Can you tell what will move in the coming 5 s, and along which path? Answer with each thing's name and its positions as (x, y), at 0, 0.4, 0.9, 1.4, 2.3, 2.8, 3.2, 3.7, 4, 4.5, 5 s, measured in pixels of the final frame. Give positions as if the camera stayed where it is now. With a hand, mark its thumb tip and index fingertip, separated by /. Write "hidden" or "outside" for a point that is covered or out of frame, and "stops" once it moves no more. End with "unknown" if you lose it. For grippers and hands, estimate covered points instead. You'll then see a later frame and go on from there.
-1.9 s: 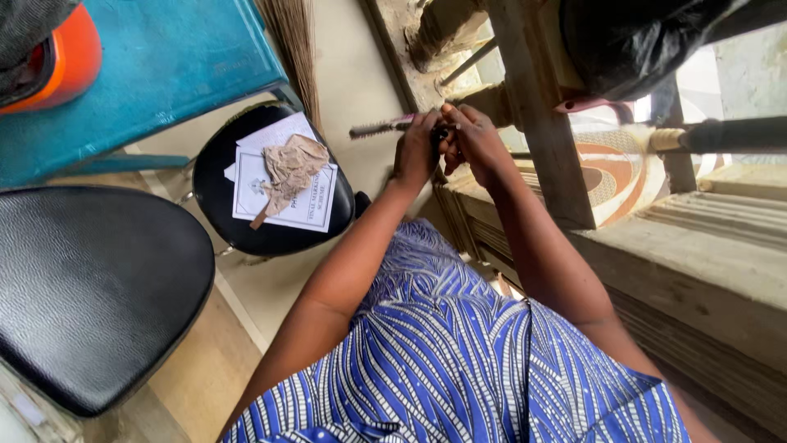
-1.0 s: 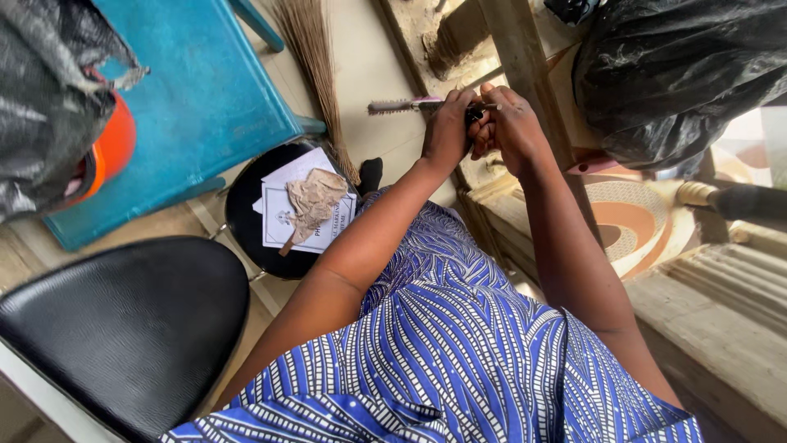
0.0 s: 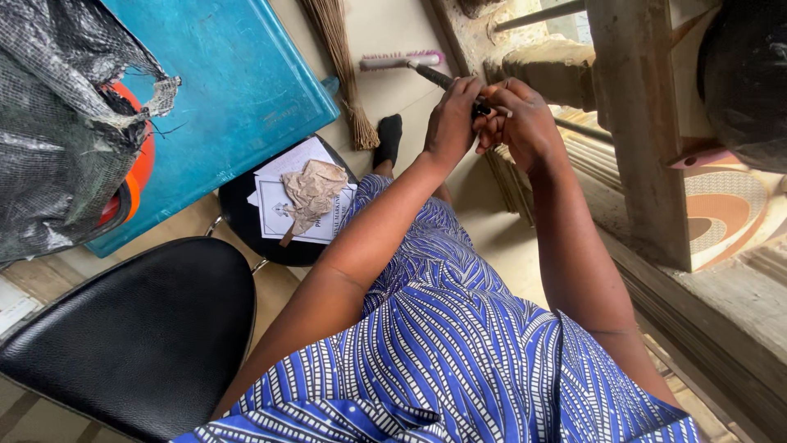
long-handled broom with purple bristles: (430, 75) (427, 45) (422, 36) (440, 76) (495, 97) (493, 90) stops
bundled straw hand broom: (332, 31) (332, 31) (332, 31) (332, 31) (332, 31) (332, 31) (332, 31) (332, 31) (342, 15) (344, 27) (339, 22)
left hand: (482, 109)/(480, 86) (466, 83)/(468, 54) (461, 89)/(467, 58) (481, 111)/(490, 89) (541, 122)/(548, 79) (489, 125)/(495, 93) (422, 110)/(417, 92) (370, 127)/(368, 121) (358, 117)/(354, 114) (360, 109)/(340, 102) (358, 113)/(351, 107)
right hand: (495, 85)/(485, 95) (483, 58)/(468, 63) (472, 66)/(464, 70) (504, 98)/(492, 106) (556, 129)/(552, 122) (503, 135)/(493, 130) (429, 111)/(425, 112) (382, 110)/(381, 113) (369, 114)/(365, 113) (376, 115)/(371, 107) (376, 111)/(371, 101)

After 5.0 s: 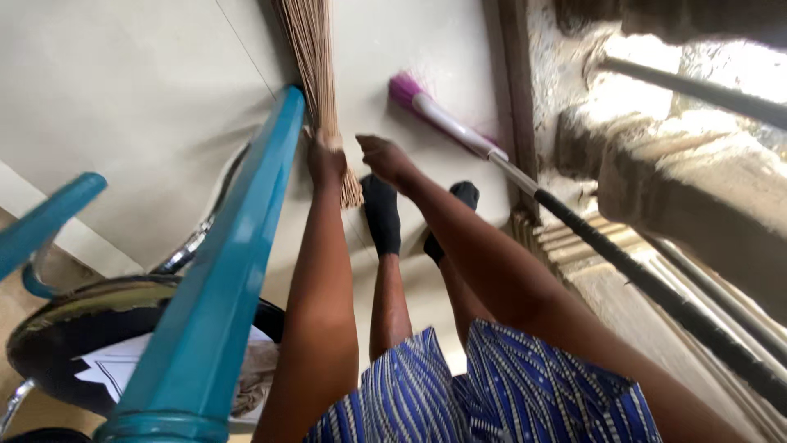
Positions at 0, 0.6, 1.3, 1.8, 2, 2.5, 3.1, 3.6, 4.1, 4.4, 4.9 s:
bundled straw hand broom: (310, 43) (326, 51) hidden hidden hidden hidden hidden outside outside outside outside
left hand: (336, 142)/(324, 128) (357, 166)/(334, 159) (470, 381)/(426, 342) outside outside outside outside outside outside outside outside
right hand: (367, 159)/(359, 136) (375, 172)/(371, 160) outside outside outside outside unknown

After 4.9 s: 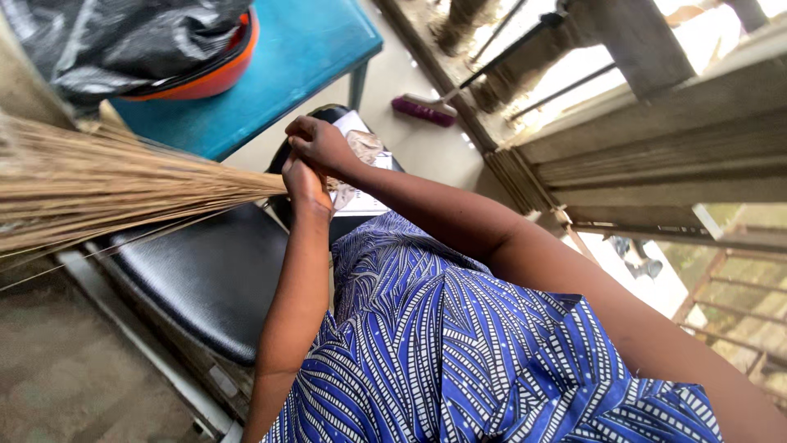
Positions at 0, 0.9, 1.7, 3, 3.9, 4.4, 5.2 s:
long-handled broom with purple bristles: (486, 66) (486, 66) (491, 68) (428, 24) outside outside outside
bundled straw hand broom: (141, 187) (229, 186) (229, 186) (229, 186) (229, 186) (229, 186) hidden
left hand: (296, 144)/(306, 132) (507, 52)/(512, 52) (526, 66)/(526, 60) (487, 4)/outside outside outside outside
right hand: (292, 140)/(288, 131) (509, 46)/(504, 41) (536, 48)/(540, 40) (492, 20)/(494, 21) outside outside outside

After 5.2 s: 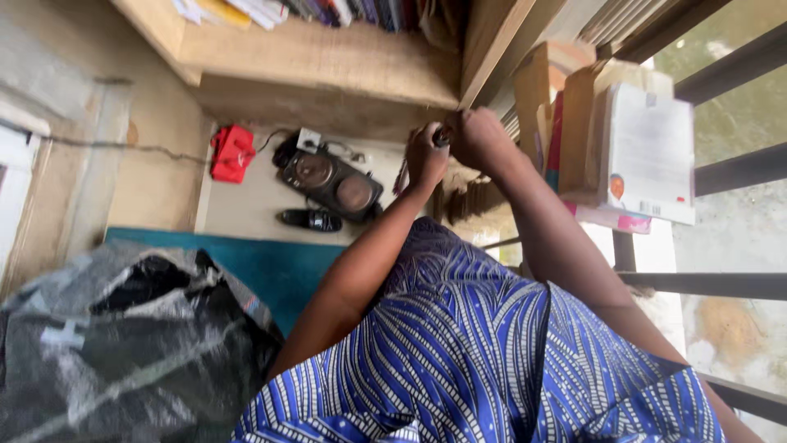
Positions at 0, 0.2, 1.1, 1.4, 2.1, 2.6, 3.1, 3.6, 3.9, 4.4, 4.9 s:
long-handled broom with purple bristles: (424, 143) (414, 147) (432, 212) (433, 200) (441, 182) (436, 177) (432, 167) (430, 161) (432, 186) (432, 181) (456, 162)
left hand: (445, 135)/(441, 128) (444, 144)/(445, 136) (449, 240)/(449, 231) (448, 233)/(452, 220) (456, 230)/(458, 219) (449, 216)/(451, 210) (444, 194)/(445, 186) (441, 186)/(440, 177) (443, 220)/(445, 214) (435, 202)/(436, 201) (461, 191)/(460, 192)
right hand: (454, 132)/(456, 133) (461, 139)/(458, 141) (440, 248)/(441, 250) (448, 247)/(449, 249) (457, 222)/(459, 219) (457, 216)/(456, 218) (448, 195)/(448, 198) (442, 187)/(446, 193) (447, 215)/(449, 219) (434, 189)/(436, 178) (457, 175)/(458, 169)

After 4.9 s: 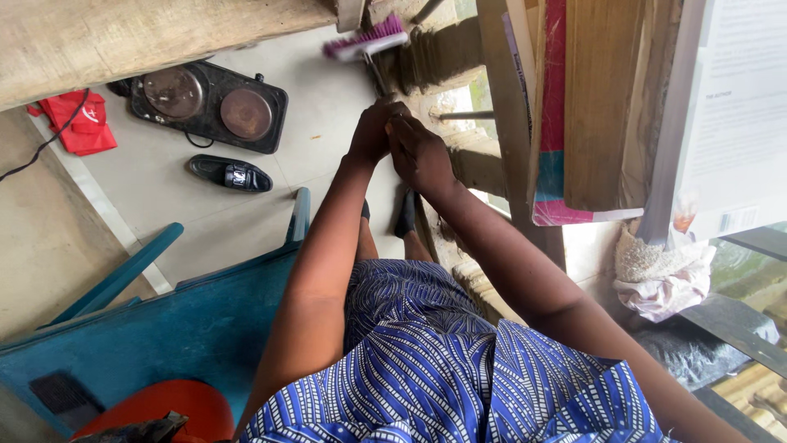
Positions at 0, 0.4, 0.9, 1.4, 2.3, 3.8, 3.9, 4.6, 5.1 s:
long-handled broom with purple bristles: (381, 86) (378, 127) (392, 84) (387, 100) (335, 110) (395, 116) (396, 101) (328, 89) (333, 109)
left hand: (405, 115)/(404, 115) (404, 153)/(404, 152) (390, 123)/(393, 94) (363, 129)/(372, 81) (338, 163)/(338, 150) (399, 158)/(403, 139) (400, 156)/(404, 136) (374, 174)/(381, 166) (348, 184)/(354, 176)
right hand: (390, 131)/(387, 120) (402, 157)/(403, 155) (373, 132)/(381, 125) (395, 121)/(404, 103) (318, 135)/(320, 113) (370, 136)/(378, 133) (375, 120)/(378, 109) (323, 115)/(326, 107) (328, 132)/(328, 117)

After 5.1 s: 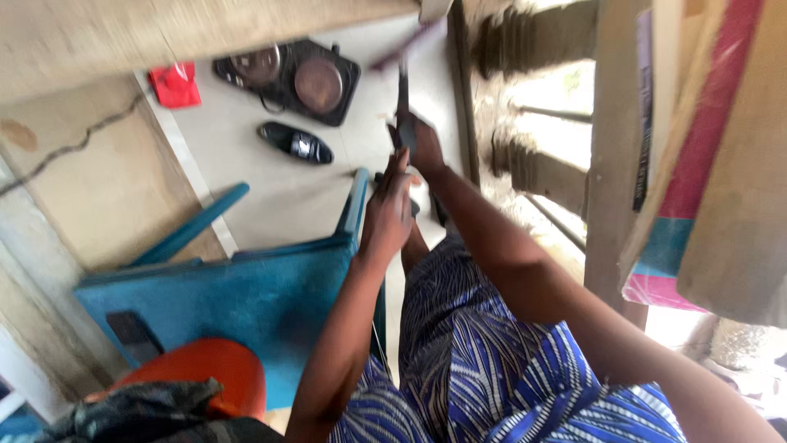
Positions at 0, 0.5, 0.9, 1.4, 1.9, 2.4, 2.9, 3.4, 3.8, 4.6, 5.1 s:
long-handled broom with purple bristles: (403, 105) (393, 66) (419, 131) (408, 120) (444, 175) (441, 211) (402, 205) (415, 233) (390, 219) (367, 234) (401, 237)
left hand: (404, 191)/(413, 184) (401, 146)/(413, 144) (410, 190)/(419, 188) (414, 201)/(423, 203) (451, 253)/(460, 254) (445, 314)/(452, 323) (398, 262)/(407, 268) (428, 319)/(435, 310) (399, 281)/(399, 268) (395, 296)/(393, 284) (415, 308)/(414, 297)
right hand: (395, 125)/(397, 109) (375, 73)/(383, 61) (405, 141)/(411, 137) (397, 122)/(403, 117) (430, 180)/(434, 171) (420, 215)/(427, 207) (381, 212)/(385, 200) (396, 239)/(400, 229) (378, 229)/(376, 219) (363, 243)/(357, 232) (397, 252)/(394, 238)

